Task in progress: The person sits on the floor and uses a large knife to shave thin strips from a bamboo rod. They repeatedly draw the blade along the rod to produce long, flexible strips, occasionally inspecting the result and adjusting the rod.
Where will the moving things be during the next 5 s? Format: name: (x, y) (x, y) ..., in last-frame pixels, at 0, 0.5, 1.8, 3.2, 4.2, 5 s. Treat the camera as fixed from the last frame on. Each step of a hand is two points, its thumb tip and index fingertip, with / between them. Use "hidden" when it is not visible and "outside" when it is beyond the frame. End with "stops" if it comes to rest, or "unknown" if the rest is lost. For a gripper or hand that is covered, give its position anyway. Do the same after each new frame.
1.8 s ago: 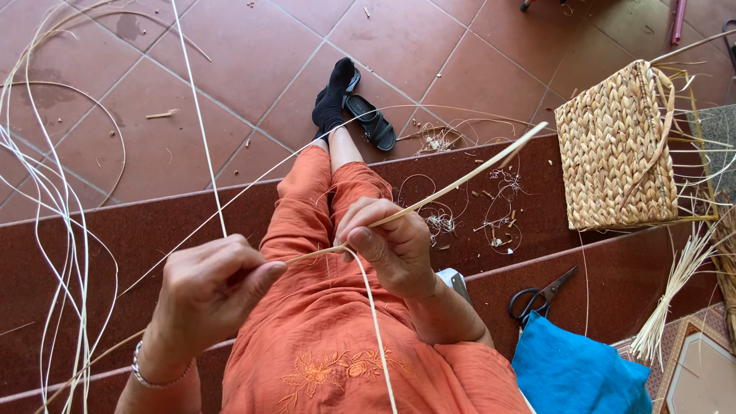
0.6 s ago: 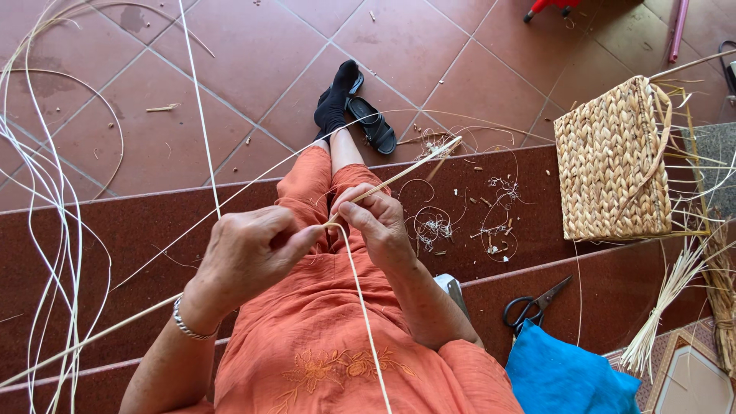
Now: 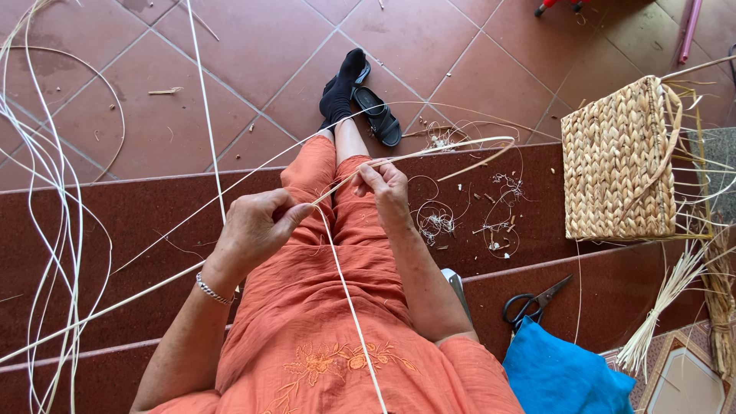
long pale bamboo strip: (345, 182) (347, 188) (331, 195) (480, 326) (390, 273) (367, 244)
left hand: (311, 210)/(297, 215) (304, 215)/(287, 221) (315, 208)/(303, 212) (289, 399)/(287, 377) (306, 306)/(281, 286) (336, 270)/(304, 260)
right hand: (364, 163)/(359, 168) (371, 162)/(366, 166) (330, 175)/(325, 183) outside (431, 213)/(409, 224) (356, 262)/(334, 255)

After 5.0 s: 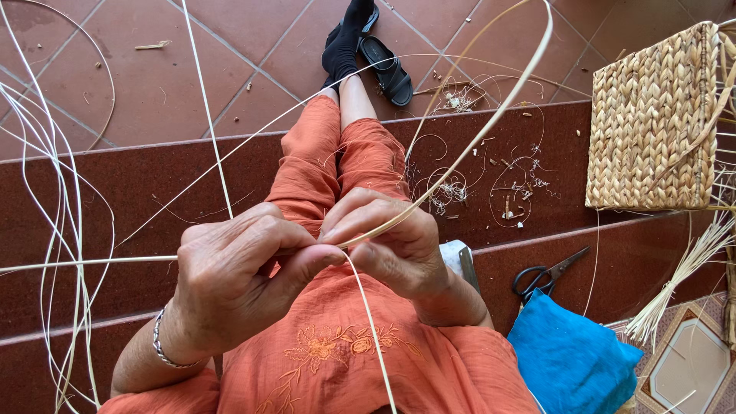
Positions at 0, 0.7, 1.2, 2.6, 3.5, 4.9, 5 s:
long pale bamboo strip: (374, 233) (377, 202) (347, 159) (346, 152) (351, 143) (331, 153) (329, 148)
left hand: (340, 261)/(305, 251) (292, 215)/(276, 213) (322, 189)/(310, 185) (315, 166)/(310, 166) (323, 156)/(322, 155) (325, 154)/(325, 155) (321, 150)/(323, 152)
right hand: (361, 257)/(337, 245) (395, 172)/(381, 179) (380, 117)/(371, 124) (367, 123)/(360, 129) (374, 108)/(368, 113) (332, 130)/(328, 133) (335, 125)/(329, 128)

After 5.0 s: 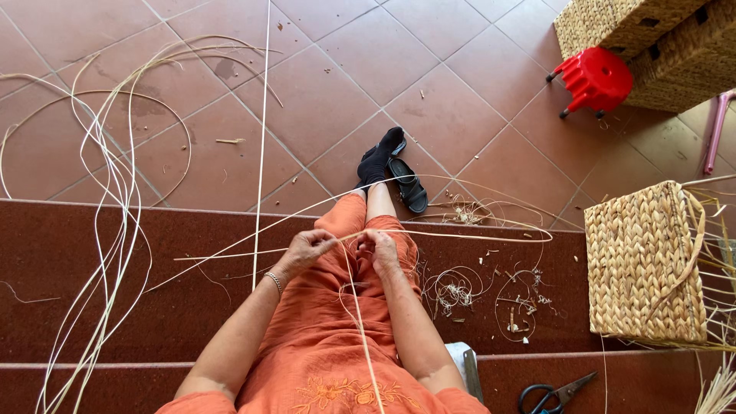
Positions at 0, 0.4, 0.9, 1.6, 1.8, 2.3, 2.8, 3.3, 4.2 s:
long pale bamboo strip: (354, 235) (364, 227) (480, 344) (407, 338) (389, 307) (372, 268) (385, 298) (365, 262) (355, 258)
left hand: (348, 234)/(348, 236) (342, 236)/(340, 234) outside (324, 371)/(314, 340) (330, 343)/(330, 323) (340, 312)/(337, 301) (335, 307)/(328, 298) (330, 278)/(328, 274) (329, 271)/(332, 276)
right hand: (362, 217)/(357, 219) (358, 226)/(346, 226) outside (436, 300)/(421, 316) (424, 246)/(413, 256) (412, 220)/(405, 228) (373, 303)/(356, 293) (376, 250)/(369, 254) (373, 230)/(368, 232)

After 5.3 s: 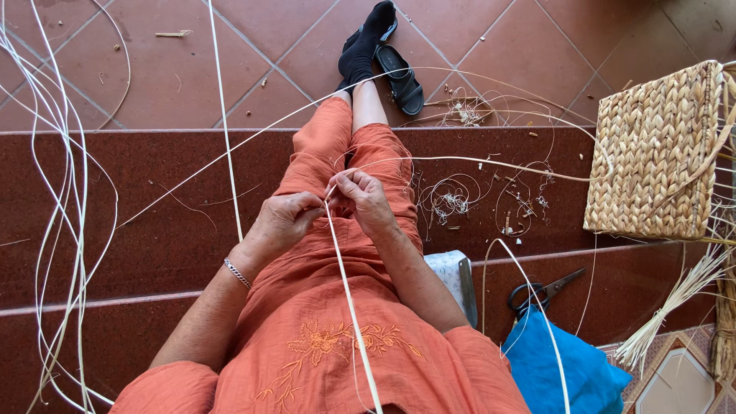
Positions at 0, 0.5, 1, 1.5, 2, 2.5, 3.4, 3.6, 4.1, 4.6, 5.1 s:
long pale bamboo strip: (343, 270) (341, 269) (287, 282) (305, 271) (283, 239) (194, 170) (375, 195) (380, 207) (329, 170) (377, 175) (510, 196)
thin pale bamboo strip: (460, 159) (462, 162) (449, 170) (401, 180) (402, 179) (389, 143) (364, 192) (364, 217) (336, 219) stops
left hand: (323, 212)/(323, 207) (323, 197)/(317, 196) (287, 184)/(284, 186) (283, 203)/(282, 185) (267, 188)/(265, 188) (79, 260)/(66, 252) (358, 185)/(354, 184) (350, 202)/(345, 201) (284, 170)/(283, 169) (356, 173)/(354, 174) (407, 125)/(402, 133)
right hand: (339, 168)/(330, 176) (334, 159)/(327, 166) (354, 148)/(350, 154) (297, 177)/(291, 183) (358, 161)/(347, 147) (446, 155)/(438, 145) (418, 196)/(398, 198) (427, 205)/(412, 214) (519, 261)/(525, 257) (448, 318)/(468, 302) (459, 313)/(466, 316)

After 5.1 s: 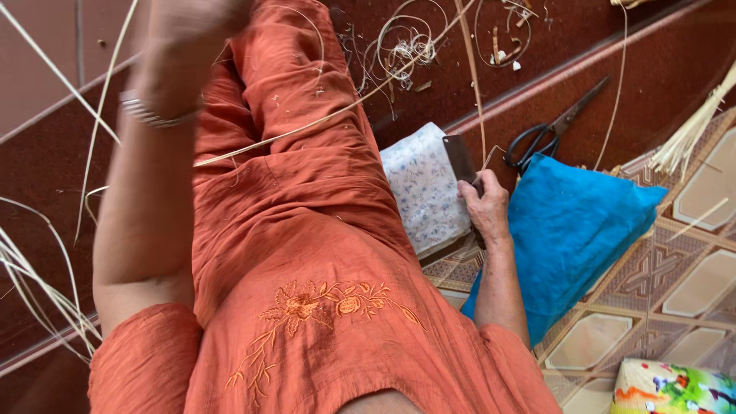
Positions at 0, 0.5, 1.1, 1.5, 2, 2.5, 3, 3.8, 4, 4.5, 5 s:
long pale bamboo strip: (466, 34) (128, 85) (197, 82) (236, 148) (240, 115) (219, 130) (208, 203) (205, 207) (192, 142) (207, 211) (192, 218)
large knife with wooden handle: (462, 164) (400, 111) (178, 158) (218, 96) (191, 184) (159, 210) (131, 172) (151, 157) (152, 191) (147, 187) (124, 165)
left hand: outside (130, 132)/(133, 126) (203, 193)/(215, 186) (226, 216)/(208, 207) (239, 196)/(250, 191) (229, 245)/(245, 249) (207, 303)/(222, 301) (177, 299)/(164, 265) (204, 212)/(216, 204) (214, 260)/(223, 258) (193, 305)/(202, 300)
right hand: (459, 181)/(468, 181) (417, 132)/(416, 96) (241, 150)/(211, 117) (254, 53)/(232, 9) (259, 173)/(241, 154) (234, 193)/(226, 174) (211, 156)/(203, 138) (203, 145)/(207, 128) (205, 178)/(204, 163) (202, 177)/(198, 165) (187, 151)/(182, 137)

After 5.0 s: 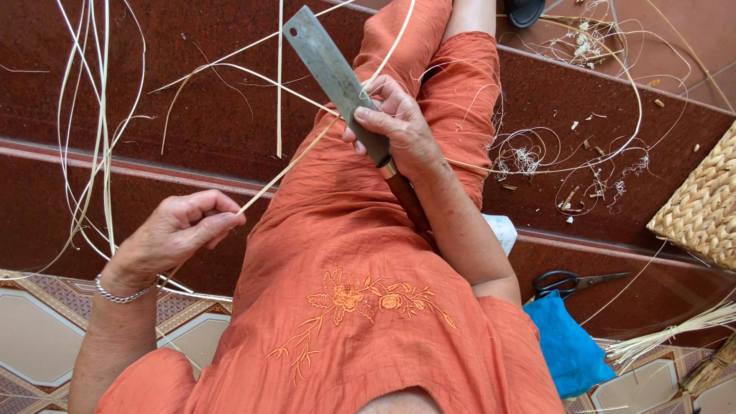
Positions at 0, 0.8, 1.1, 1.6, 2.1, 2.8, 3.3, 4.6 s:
long pale bamboo strip: (305, 154) (312, 132) (342, 115) (333, 134) (333, 135) (335, 125) (392, 105) (371, 123)
large knife with wooden handle: (347, 92) (370, 73) (364, 83) (348, 110) (371, 96) (373, 130) (362, 134) (346, 141)
left hand: (233, 221)/(240, 222) (216, 179)/(223, 155) (327, 132)/(332, 122) (322, 144)/(323, 141) (296, 158)/(300, 157) (310, 139)/(311, 130) (310, 144)/(318, 134) (331, 156)/(335, 147)
right hand: (360, 108)/(360, 94) (376, 85)/(387, 74) (370, 102)/(377, 87) (365, 126)/(364, 113) (391, 112)/(393, 103) (388, 152)/(399, 112) (371, 153)/(372, 102) (358, 155)/(358, 134)

